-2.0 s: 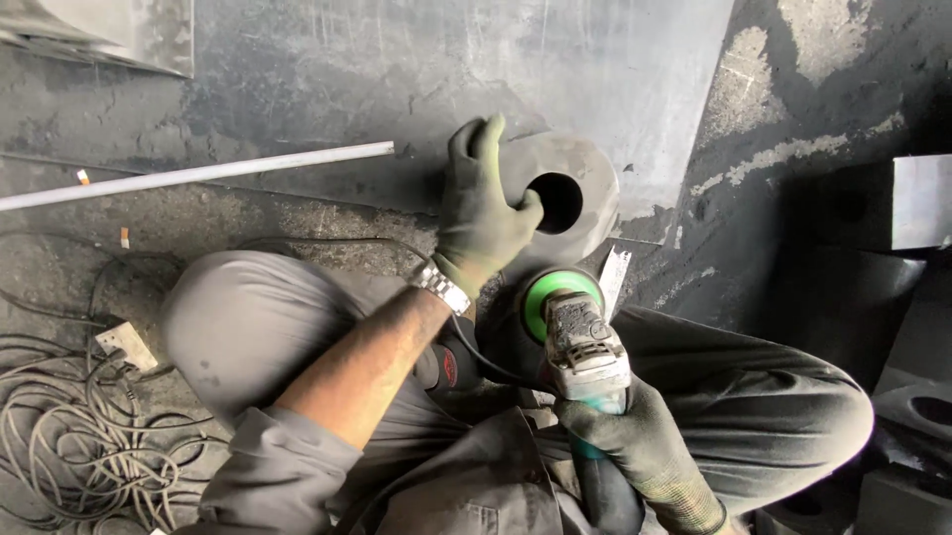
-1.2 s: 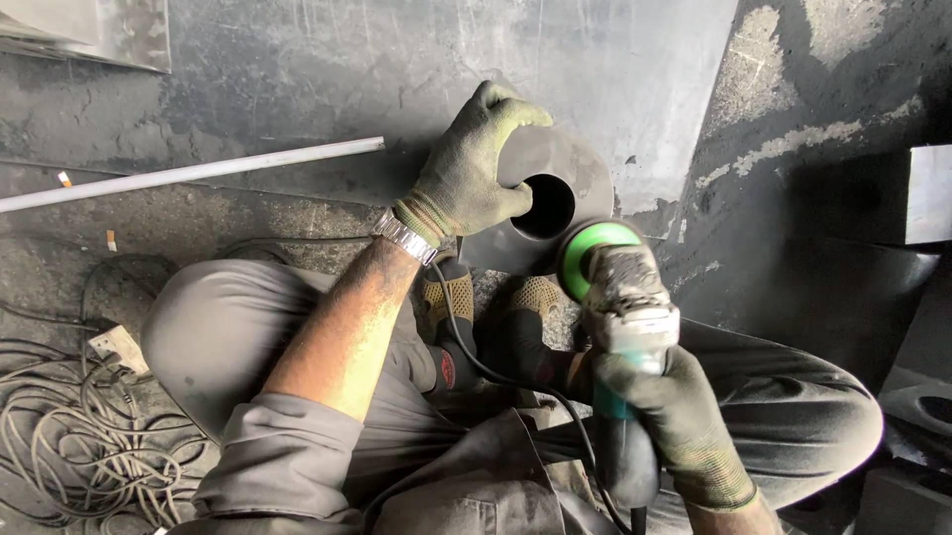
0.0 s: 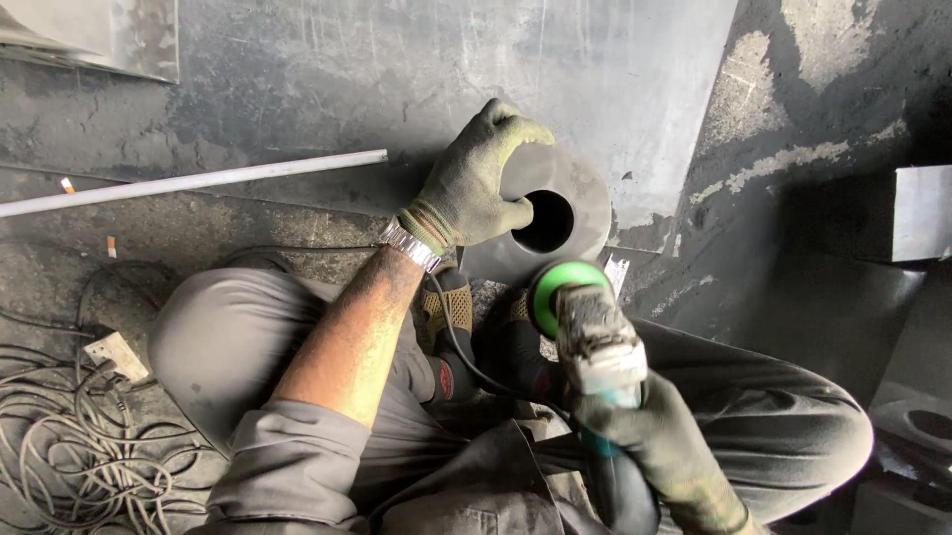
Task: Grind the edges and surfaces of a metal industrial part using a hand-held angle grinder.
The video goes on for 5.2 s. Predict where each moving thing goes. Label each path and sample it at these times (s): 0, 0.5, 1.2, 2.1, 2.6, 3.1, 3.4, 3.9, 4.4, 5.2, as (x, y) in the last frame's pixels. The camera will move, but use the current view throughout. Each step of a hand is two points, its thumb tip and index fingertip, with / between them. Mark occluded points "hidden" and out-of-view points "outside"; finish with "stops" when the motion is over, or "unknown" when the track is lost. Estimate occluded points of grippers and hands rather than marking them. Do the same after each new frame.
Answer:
angle grinder with green disc: (605, 374) (617, 371) (618, 367) (566, 409) (613, 385) (596, 397) (541, 409) (557, 402) (642, 373) (606, 379)
curved metal part with round hole: (535, 214) (530, 215) (535, 215) (525, 222) (530, 226) (530, 227) (526, 225) (528, 225) (530, 216) (517, 222)
left hand: (523, 202)/(544, 142) (519, 206)/(543, 146) (521, 204)/(546, 146) (524, 209)/(560, 161) (535, 217)/(569, 165) (534, 215)/(568, 165) (535, 214)/(567, 162) (533, 213)/(565, 162) (530, 193)/(541, 83) (525, 215)/(577, 110)
right hand: (589, 411)/(586, 377) (600, 415)/(596, 381) (598, 398)/(595, 365) (540, 457)/(540, 415) (586, 424)/(583, 399) (566, 439)/(568, 398) (522, 452)/(517, 399) (537, 447)/(535, 405) (623, 408)/(617, 390) (588, 427)/(587, 388)

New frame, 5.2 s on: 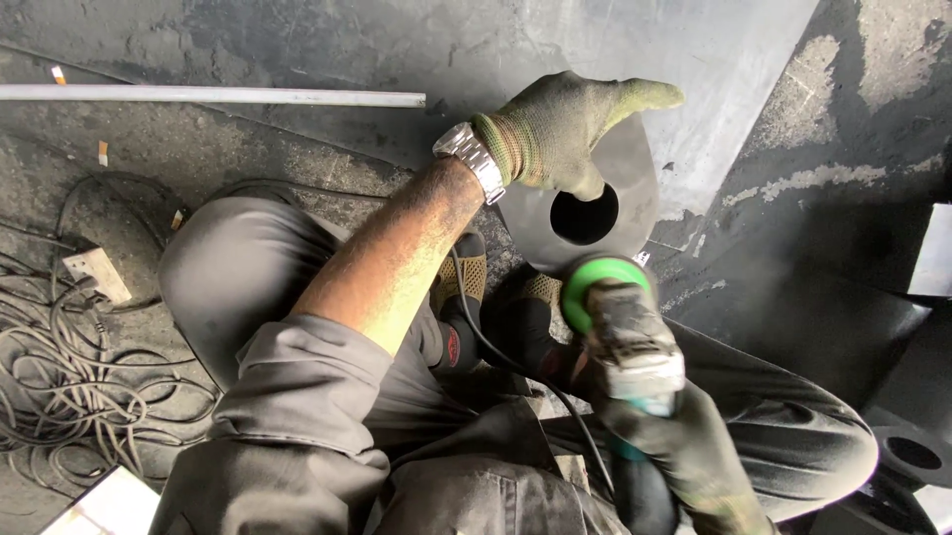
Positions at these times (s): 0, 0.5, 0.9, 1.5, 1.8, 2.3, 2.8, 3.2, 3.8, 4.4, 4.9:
angle grinder with green disc: (640, 377) (643, 375) (609, 372) (656, 378) (591, 362) (612, 379) (635, 385) (653, 383) (616, 388) (643, 336) (654, 343)
curved metal part with round hole: (580, 199) (581, 198) (587, 199) (583, 198) (586, 196) (584, 194) (595, 191) (596, 188) (574, 195) (572, 208) (570, 205)
left hand: (589, 193)/(677, 87) (587, 192)/(671, 88) (588, 191)/(674, 92) (590, 192)/(675, 82) (592, 198)/(673, 88) (584, 192)/(667, 89) (591, 189)/(668, 87) (594, 186)/(675, 81) (572, 153)/(617, 113) (575, 187)/(626, 143) (569, 181)/(630, 136)
right hand: (615, 424)/(615, 384) (619, 422)/(618, 381) (588, 413)/(587, 370) (628, 425)/(628, 386) (577, 408)/(573, 364) (599, 418)/(598, 380) (613, 419)/(611, 384) (627, 415)/(625, 386) (587, 421)/(587, 379) (614, 368)/(614, 347) (628, 383)/(627, 360)

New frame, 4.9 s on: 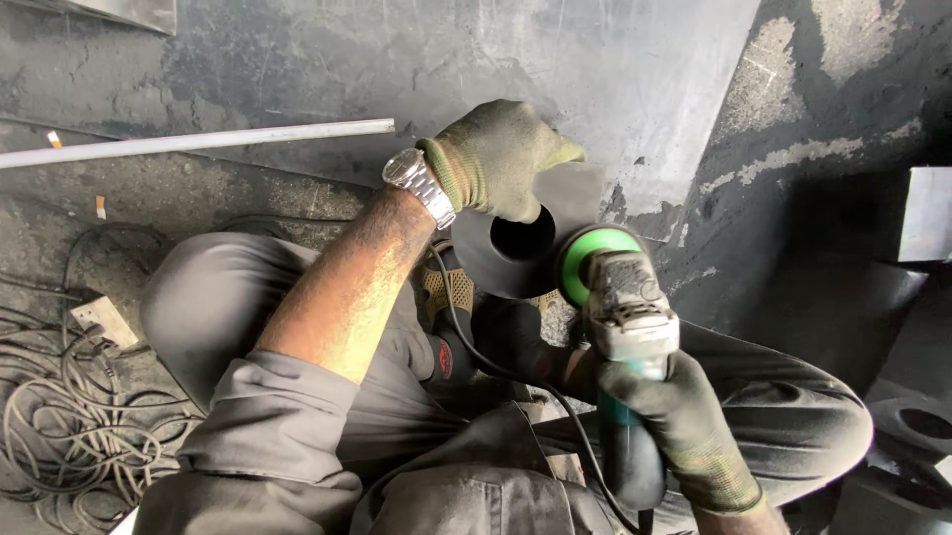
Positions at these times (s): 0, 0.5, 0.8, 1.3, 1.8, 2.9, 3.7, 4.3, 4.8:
angle grinder with green disc: (631, 348) (616, 378) (601, 387) (612, 388) (631, 354) (634, 356) (687, 417) (701, 385) (697, 388)
curved metal part with round hole: (525, 224) (526, 224) (527, 224) (529, 223) (525, 223) (532, 238) (556, 241) (518, 212) (471, 198)
left hand: (524, 200)/(578, 150) (523, 203)/(580, 144) (526, 205)/(583, 146) (524, 205)/(583, 147) (525, 203)/(581, 148) (551, 103)/(555, 94) (604, 299)/(539, 268) (451, 169)/(417, 171) (385, 100)/(360, 125)
right hand: (608, 391)/(608, 367) (592, 417)/(590, 384) (587, 434)/(583, 389) (585, 433)/(583, 395) (609, 393)/(606, 370) (612, 379)/(608, 354) (685, 421)/(665, 411) (703, 392)/(672, 384) (699, 394)/(670, 383)

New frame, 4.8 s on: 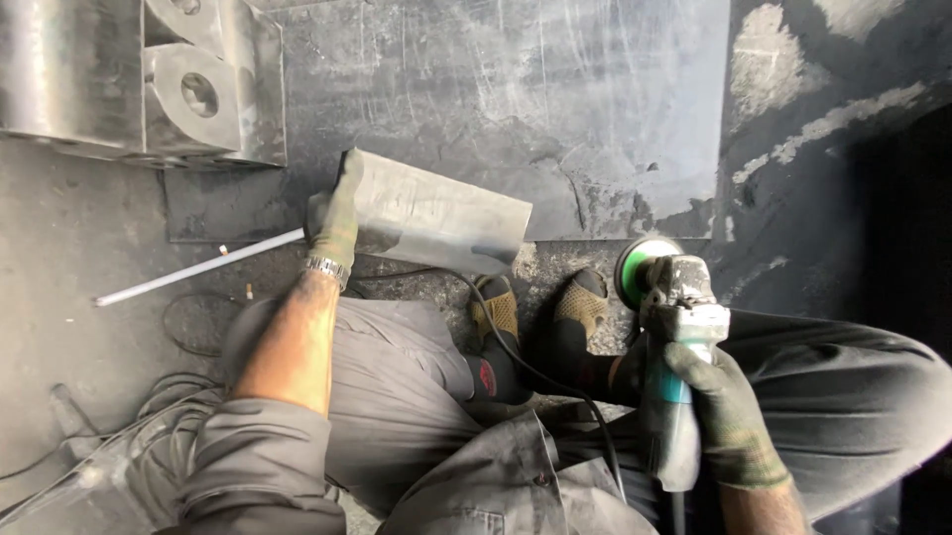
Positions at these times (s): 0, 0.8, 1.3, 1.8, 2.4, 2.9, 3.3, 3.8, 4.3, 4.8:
angle grinder with green disc: (678, 351) (605, 334) (471, 242) (454, 233) (598, 230) (533, 227) (498, 227) (606, 227) (733, 274) (758, 299)
curved metal part with round hole: (431, 214) (520, 213) (511, 185) (511, 185) (511, 185) (532, 200) (541, 202) (525, 203) (548, 209) (544, 211)
left hand: (361, 160)/(363, 186) (447, 161)/(455, 185) (458, 260)/(478, 259) (442, 253)/(456, 254) (573, 265)/(575, 246) (484, 220)/(448, 199) (447, 203)/(471, 188) (477, 211)/(447, 197) (488, 218)/(459, 189) (549, 254)/(518, 211)
right hand: (673, 353)/(656, 352) (594, 337)/(594, 334) (442, 231)/(456, 222) (425, 220)/(447, 214) (579, 214)/(577, 222) (510, 223)/(520, 218) (476, 216)/(488, 209) (596, 208)/(591, 218) (741, 272)/(720, 268) (775, 300)/(749, 283)

